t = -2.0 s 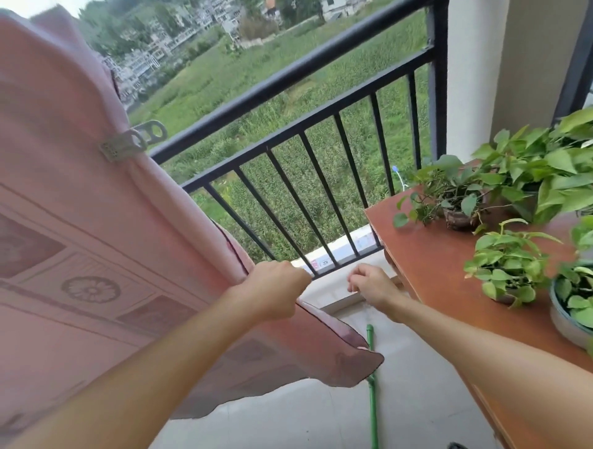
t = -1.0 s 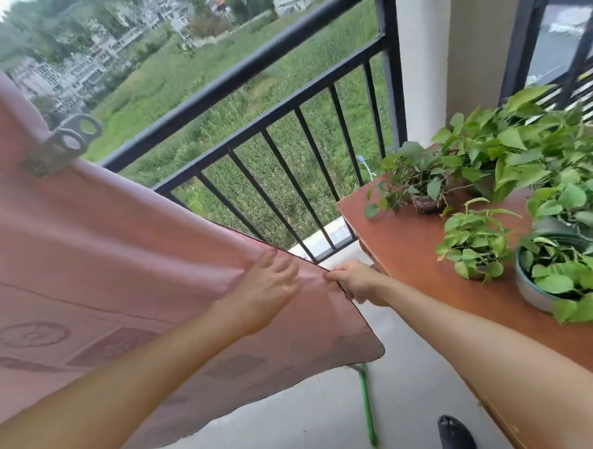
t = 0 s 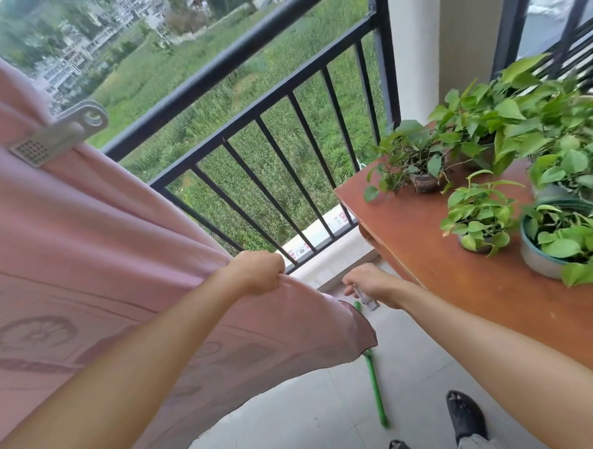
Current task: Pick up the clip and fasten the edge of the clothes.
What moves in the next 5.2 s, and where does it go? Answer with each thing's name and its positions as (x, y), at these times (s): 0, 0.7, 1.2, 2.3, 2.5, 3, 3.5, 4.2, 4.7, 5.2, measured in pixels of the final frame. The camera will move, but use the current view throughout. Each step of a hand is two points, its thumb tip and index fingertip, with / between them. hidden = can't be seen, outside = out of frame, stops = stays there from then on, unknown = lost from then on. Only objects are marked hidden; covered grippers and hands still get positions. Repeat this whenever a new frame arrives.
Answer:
pink patterned sheet: (130, 287) (131, 280) (122, 297) (303, 332) stops
grey plastic clip: (367, 298) (321, 271) (297, 289) (303, 300) (303, 300) (303, 300) (303, 300) (303, 300) hidden hidden
grey plastic clip: hidden hidden hidden outside outside outside outside (248, 396) outside outside
grey plastic clip: hidden hidden hidden outside outside outside (541, 338) outside outside outside
left hand: (276, 275)/(269, 279) (277, 270)/(274, 277) (287, 265)/(291, 268) (516, 365)/(523, 359) (531, 359)/(536, 357) outside (551, 340)/(537, 335) outside outside outside
right hand: (347, 281)/(345, 289) (330, 273)/(334, 266) (303, 287)/(306, 280) outside outside outside outside (244, 413)/(244, 401) outside outside

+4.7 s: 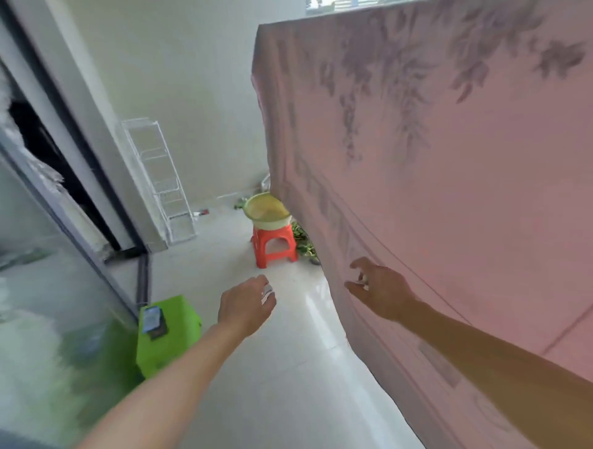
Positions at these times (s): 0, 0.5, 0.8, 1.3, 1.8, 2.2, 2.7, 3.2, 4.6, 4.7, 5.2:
pink patterned sheet: (445, 185) (445, 185) (445, 185) (445, 185) (445, 185) (445, 185) (445, 185) (258, 74) (266, 74) (271, 76) (269, 78)
grey plastic clip: (363, 280) (252, 180) (242, 148) (227, 117) (219, 97) (236, 79) (257, 59) (252, 31) (257, 35) (258, 37) (262, 45)
grey plastic clip: (267, 293) (192, 201) (190, 159) (188, 125) (184, 100) (217, 82) hidden hidden (260, 54) stops
left hand: (271, 289)/(266, 288) (201, 198)/(188, 202) (198, 157)/(185, 161) (193, 122)/(184, 125) (188, 98)/(182, 100) (218, 80)/(216, 82) (249, 46)/(255, 50) (254, 32)/(251, 32) (261, 52)/(260, 53) stops
right hand: (346, 281)/(350, 265) (244, 182)/(248, 173) (234, 148)/(238, 142) (222, 116)/(225, 113) (214, 97)/(217, 93) (232, 79)/(235, 75) (254, 59)/(255, 53) (250, 33)/(251, 26) (252, 35)/(257, 38) (253, 37)/(258, 37) (259, 43)/(261, 43)

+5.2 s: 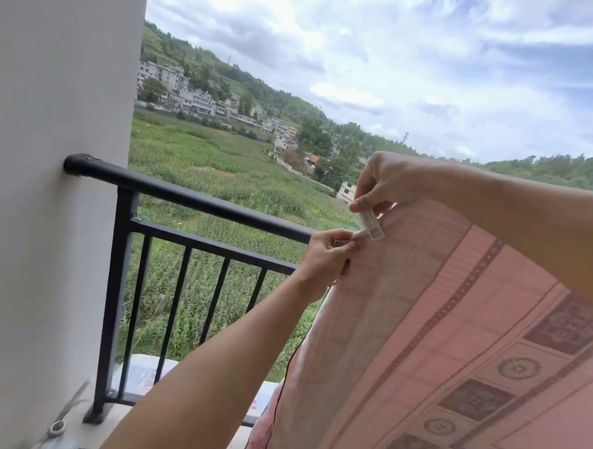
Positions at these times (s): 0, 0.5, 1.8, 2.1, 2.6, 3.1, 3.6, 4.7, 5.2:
pink patterned sheet: (440, 338) (449, 340) (397, 357) (383, 345) (367, 360) (372, 379) (373, 376) (373, 371) (417, 342)
grey plastic clip: (371, 223) (378, 230) hidden hidden hidden hidden hidden hidden (379, 237)
grey plastic clip: (339, 244) (333, 246) outside (342, 425) (311, 417) (284, 410) (270, 396) (275, 430) (277, 437)
left hand: (363, 240)/(366, 244) (360, 239)/(354, 245) (292, 437)/(285, 435) (289, 436)/(280, 412) (261, 427)/(257, 424) (297, 444)/(285, 420) (271, 444)/(268, 441) (235, 442)/(233, 437) (289, 414)/(280, 407)
right hand: (349, 211)/(356, 210) (373, 232)/(358, 204) outside (346, 443)/(348, 421) (278, 428)/(283, 406) (276, 409)/(293, 397) (266, 402)/(269, 387) (281, 425)/(266, 415) outside/(341, 439)

